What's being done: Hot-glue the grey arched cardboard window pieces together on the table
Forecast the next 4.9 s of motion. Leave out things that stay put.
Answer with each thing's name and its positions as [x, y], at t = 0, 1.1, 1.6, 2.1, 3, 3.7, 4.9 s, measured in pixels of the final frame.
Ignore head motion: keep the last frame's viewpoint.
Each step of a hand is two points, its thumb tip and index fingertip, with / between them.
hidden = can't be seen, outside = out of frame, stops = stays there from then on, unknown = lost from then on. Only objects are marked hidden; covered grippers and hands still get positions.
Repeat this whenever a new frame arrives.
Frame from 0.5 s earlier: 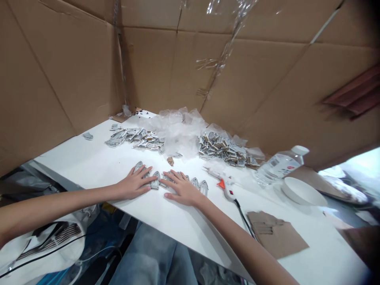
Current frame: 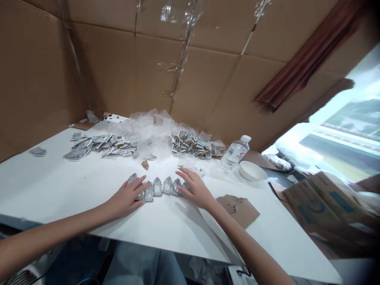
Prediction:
left hand: [142, 198]/[151, 183] [135, 165]/[135, 159] [137, 165]/[137, 160] stops
right hand: [179, 186]/[176, 174] [250, 165]/[254, 164] [247, 161]/[251, 161] [247, 162]/[250, 162] [256, 163]/[259, 163] unknown

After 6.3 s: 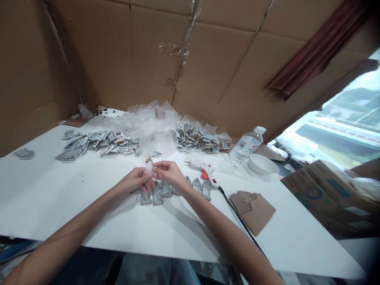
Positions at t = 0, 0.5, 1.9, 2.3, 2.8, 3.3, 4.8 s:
small stack of translucent plastic panes: [149, 170] [149, 173] [153, 181] [156, 180] [152, 182] stops
left hand: [157, 176]/[154, 179] [157, 177]/[154, 178] [161, 186]/[156, 195] [163, 191]/[156, 197] [162, 187]/[154, 197] [163, 186]/[154, 197] [161, 187]/[159, 191]
right hand: [151, 171]/[151, 167] [176, 168]/[173, 166] [169, 184]/[168, 182] [161, 182]/[161, 182] [199, 178]/[198, 178] [200, 187]/[198, 184] [189, 185]/[188, 186]

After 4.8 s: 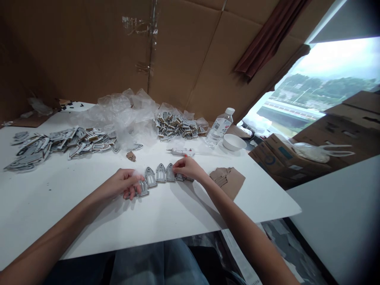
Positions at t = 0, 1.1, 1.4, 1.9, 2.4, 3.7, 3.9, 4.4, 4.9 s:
small stack of translucent plastic panes: [137, 175] [135, 175] [135, 174] [136, 176] [133, 179] [134, 171] [128, 171] [116, 166] [126, 163]
left hand: [144, 177]/[144, 181] [145, 179]/[139, 188] [145, 179]/[139, 187] [146, 183]/[140, 188] [139, 173]/[138, 179] [139, 173]/[130, 180] [140, 177]/[130, 181] [122, 158]/[125, 158] [130, 163]/[127, 169]
right hand: [173, 170]/[173, 172] [165, 169]/[164, 170] [164, 170]/[162, 171] [151, 168]/[152, 169] [153, 168]/[151, 171] [137, 172]/[136, 169] [134, 169]/[132, 170] [131, 182]/[128, 181] [127, 164]/[126, 161]

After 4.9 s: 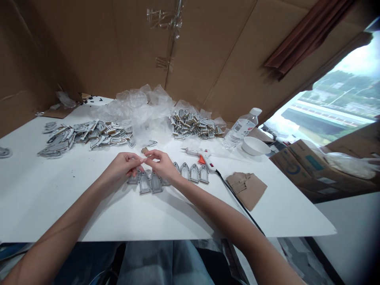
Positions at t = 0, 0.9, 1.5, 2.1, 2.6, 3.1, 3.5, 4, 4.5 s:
white hot glue gun with orange trigger: [205, 156] [205, 156] [205, 156] [205, 156] [205, 156] [205, 156] [220, 146] [224, 150] [218, 160]
grey arched cardboard window piece: [204, 175] [204, 175] [204, 175] [204, 175] [204, 175] [205, 179] [207, 178] [196, 172] [193, 176]
small stack of translucent plastic panes: [143, 159] [140, 154] [177, 151] [260, 142] hidden hidden hidden hidden hidden
left hand: [147, 159]/[144, 165] [139, 148]/[138, 149] [153, 167]/[145, 144] [160, 169]/[157, 161] [204, 187]/[211, 175] [209, 189]/[212, 177] [208, 187]/[214, 179] [199, 179]/[202, 162] [198, 187]/[194, 159]
right hand: [144, 160]/[143, 157] [143, 157]/[139, 155] [179, 152]/[180, 154] [261, 136]/[261, 137] [217, 175]/[223, 170] [209, 163]/[218, 169] [230, 155]/[229, 159] [233, 161]/[231, 159] [218, 172]/[229, 169]

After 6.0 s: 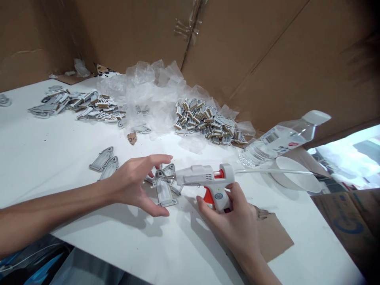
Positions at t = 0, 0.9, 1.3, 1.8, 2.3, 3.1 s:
grey arched cardboard window piece: [164, 192] [162, 168] [162, 166] [163, 169] [163, 169] [161, 166]
left hand: [165, 207]/[171, 163] [164, 183]/[173, 157] [164, 178]/[172, 155] [164, 181]/[171, 159] [164, 182]/[171, 161] [163, 178]/[170, 157]
right hand: [202, 196]/[222, 200] [208, 194]/[226, 195] [207, 194]/[225, 194] [203, 195]/[222, 197] [209, 198]/[221, 197] [207, 195]/[223, 194]

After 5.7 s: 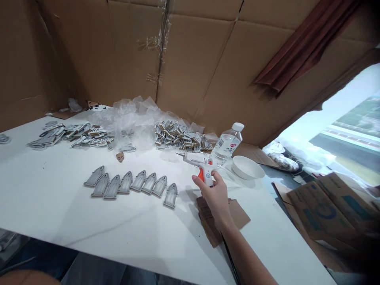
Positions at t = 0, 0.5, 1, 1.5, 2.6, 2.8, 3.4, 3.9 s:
white hot glue gun with orange trigger: [204, 166] [205, 165] [203, 168] [187, 173] stops
grey arched cardboard window piece: [160, 187] [159, 187] [150, 171] [148, 180] [147, 185] [147, 185] [147, 185] [145, 176]
right hand: [194, 174]/[204, 174] [195, 174]/[205, 175] [193, 176]/[203, 177] [180, 187]/[195, 186] [182, 188]/[192, 188] [183, 189]/[191, 187] [182, 187]/[195, 188] [182, 188]/[194, 188]

